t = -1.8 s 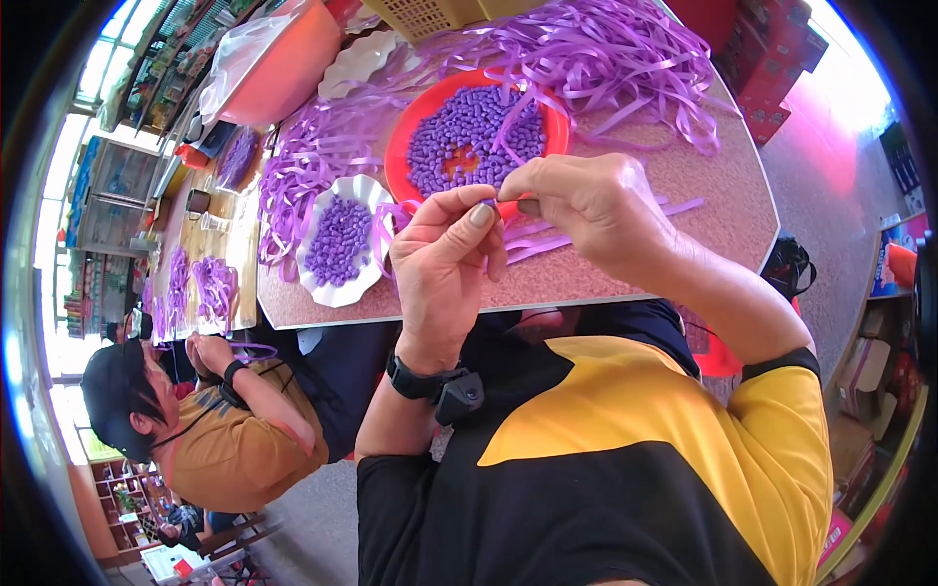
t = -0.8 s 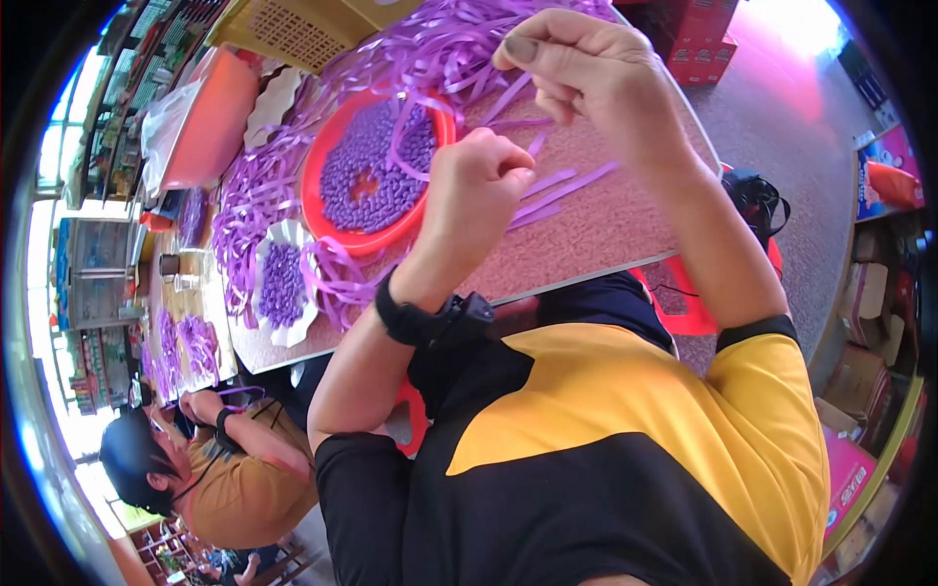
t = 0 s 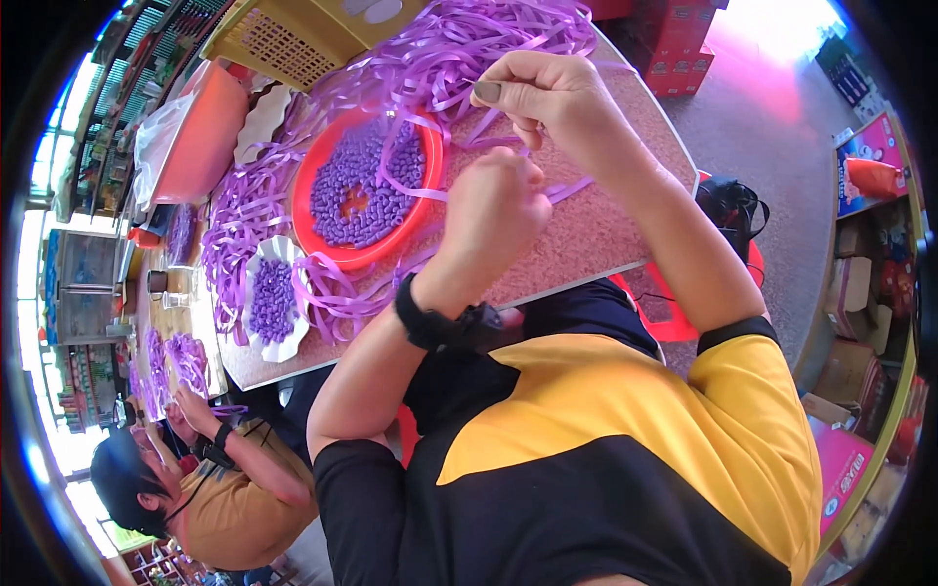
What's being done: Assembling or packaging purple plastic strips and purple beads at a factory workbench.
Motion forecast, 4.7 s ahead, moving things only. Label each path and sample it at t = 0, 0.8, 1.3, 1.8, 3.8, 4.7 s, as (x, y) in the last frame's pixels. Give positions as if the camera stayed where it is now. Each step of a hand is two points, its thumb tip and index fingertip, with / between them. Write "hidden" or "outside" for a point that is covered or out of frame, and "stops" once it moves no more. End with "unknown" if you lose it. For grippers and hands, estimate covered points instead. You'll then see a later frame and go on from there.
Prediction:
thin metal needle: (467, 100) (484, 111) (483, 135) (479, 108) (442, 220) (438, 228)
purple ribbon strip: (523, 155) (487, 196) (525, 220) (526, 157) (445, 222) (444, 252)
small purple bead: hidden hidden hidden hidden (462, 212) (441, 224)
left hand: (536, 192)/(529, 181) (475, 170)/(484, 166) (482, 171)/(487, 166) (548, 232)/(551, 228) (421, 230)/(433, 224) (427, 236)/(431, 232)
right hand: (484, 94)/(478, 98) (495, 110)/(503, 131) (501, 126)/(496, 137) (503, 105)/(480, 104) (470, 207)/(449, 203) (474, 210)/(462, 205)

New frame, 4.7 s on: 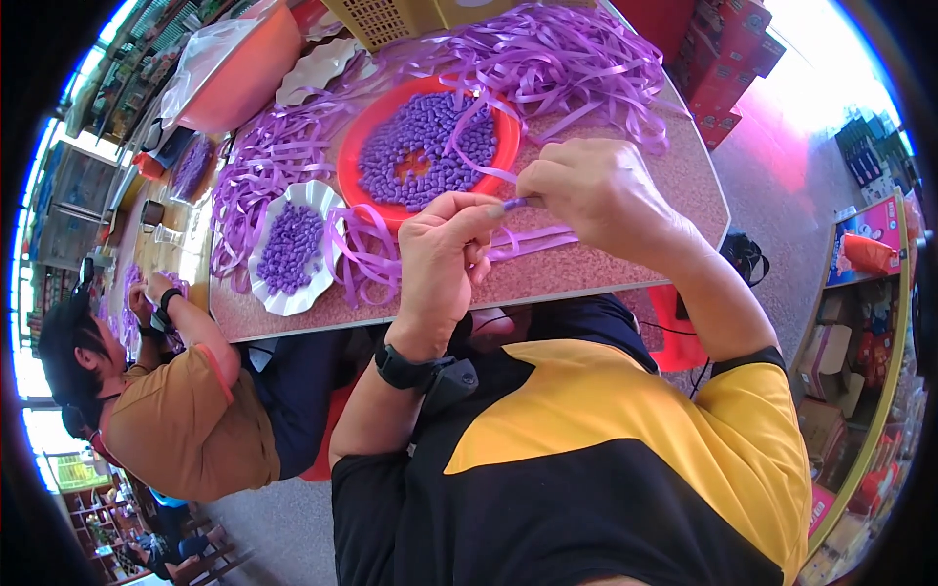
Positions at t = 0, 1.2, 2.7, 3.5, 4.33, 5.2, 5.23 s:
thin metal needle: (509, 207) (555, 180) (598, 144) (561, 109) (467, 137) (459, 152) (460, 153)
purple ribbon strip: (507, 231) (531, 197) (506, 208) stops
left hand: (495, 211)/(498, 210) (566, 205)/(544, 160) (444, 231)/(445, 226) (501, 169)/(500, 172) (407, 170)/(408, 167) (419, 155)/(435, 145) (420, 157)/(436, 146)
right hand: (547, 198)/(539, 190) (587, 174)/(575, 165) (618, 142)/(609, 132) (597, 119)/(571, 104) (507, 140)/(489, 135) (497, 153)/(480, 147) (497, 154)/(480, 148)

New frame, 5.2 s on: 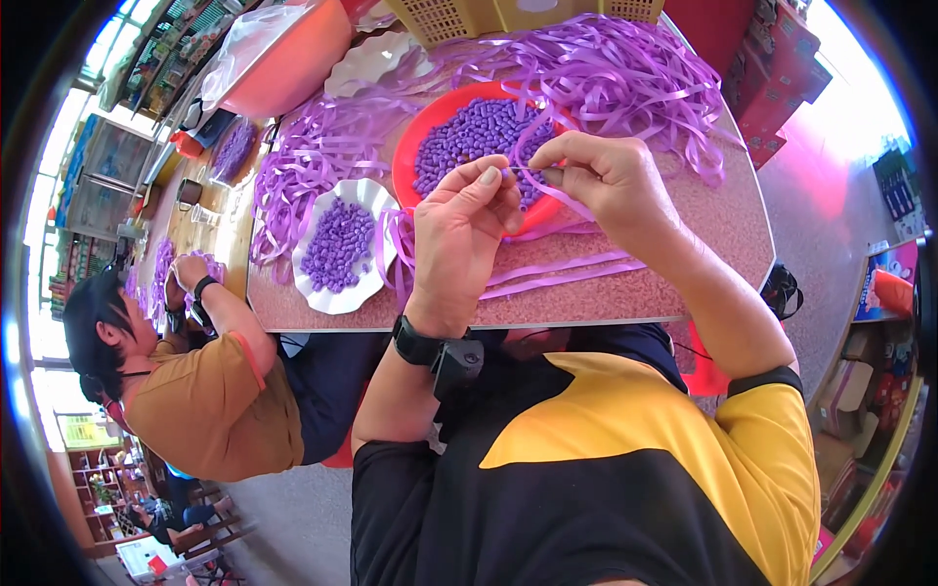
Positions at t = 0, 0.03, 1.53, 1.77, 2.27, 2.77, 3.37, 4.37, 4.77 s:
thin metal needle: (522, 168) (523, 169) (524, 192) (529, 197) (527, 205) (526, 203) (519, 211) stops
small purple bead: (506, 173) (506, 174) (510, 194) (513, 198) (510, 204) (521, 204) hidden hidden hidden
left hand: (483, 169)/(499, 160) (484, 171)/(500, 161) (503, 200)/(505, 185) (507, 205)/(502, 189) (501, 213)/(501, 194) (508, 217)/(508, 202) (368, 268)/(360, 268) (369, 253)/(369, 247) (375, 246)/(371, 247)
right hand: (560, 174)/(543, 165) (560, 175)/(543, 166) (554, 193)/(538, 188) (551, 201)/(538, 195) (543, 210)/(535, 200) (536, 209)/(517, 191) (545, 209)/(538, 207) stops

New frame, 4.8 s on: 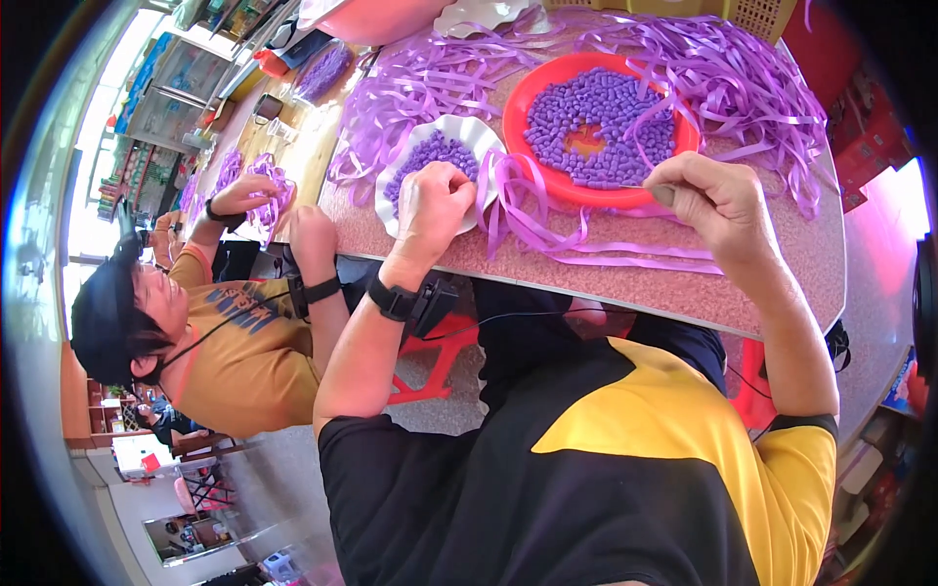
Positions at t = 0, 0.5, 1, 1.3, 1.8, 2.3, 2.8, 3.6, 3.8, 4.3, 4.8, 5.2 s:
thin metal needle: (638, 189) (602, 200) (637, 195) (648, 199) (686, 205) (802, 174) (778, 220) (748, 236) (746, 221) (698, 204) (691, 208) (687, 214)
purple ribbon strip: (627, 248) (627, 248) (627, 248) (627, 248) (627, 248) (627, 248) (678, 197) (667, 254) (681, 225) (653, 230) (645, 236) (647, 245)
small purple bead: hidden (560, 190) (624, 197) (639, 200) (678, 202) hidden hidden (768, 233) hidden hidden hidden (711, 213)
left hand: (468, 187)/(464, 187) (539, 191)/(546, 176) (606, 194)/(618, 184) (621, 196)/(633, 187) (675, 203)/(680, 192) (751, 225)/(744, 201) (723, 249)/(721, 245) (753, 238)/(753, 230) (731, 223)/(732, 219) (678, 198)/(684, 200) (672, 206)/(675, 206) (664, 211)/(663, 211)
right hand: (663, 193)/(657, 188) (655, 205)/(635, 189) (686, 208)/(664, 189) (701, 218)/(676, 197) (725, 218)/(712, 193) (821, 205)/(811, 178) (795, 238)/(790, 227) (759, 244)/(761, 236) (761, 227)/(760, 219) (724, 215)/(717, 199) (722, 218)/(713, 204) (737, 222)/(738, 210)

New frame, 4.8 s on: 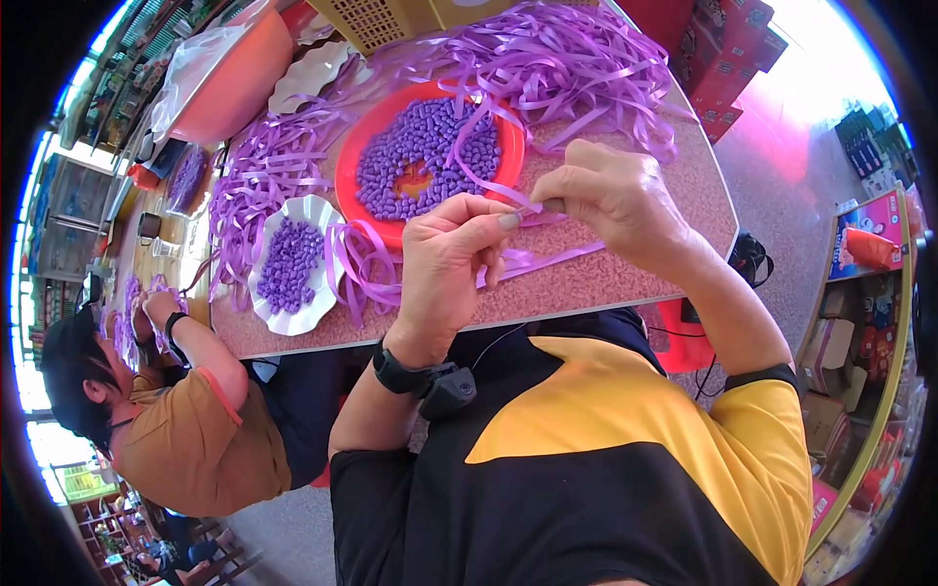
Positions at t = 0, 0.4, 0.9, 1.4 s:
thin metal needle: (525, 208) (522, 216) (530, 229) (610, 177)
purple ribbon strip: (513, 242) (517, 248) (510, 253) (531, 199)
left hand: (503, 216)/(508, 214) (497, 223)/(496, 223) (520, 233)/(522, 224) (472, 228)/(473, 228)
right hand: (563, 204)/(546, 195) (579, 201)/(574, 190) (559, 226)/(546, 219) (636, 180)/(626, 172)

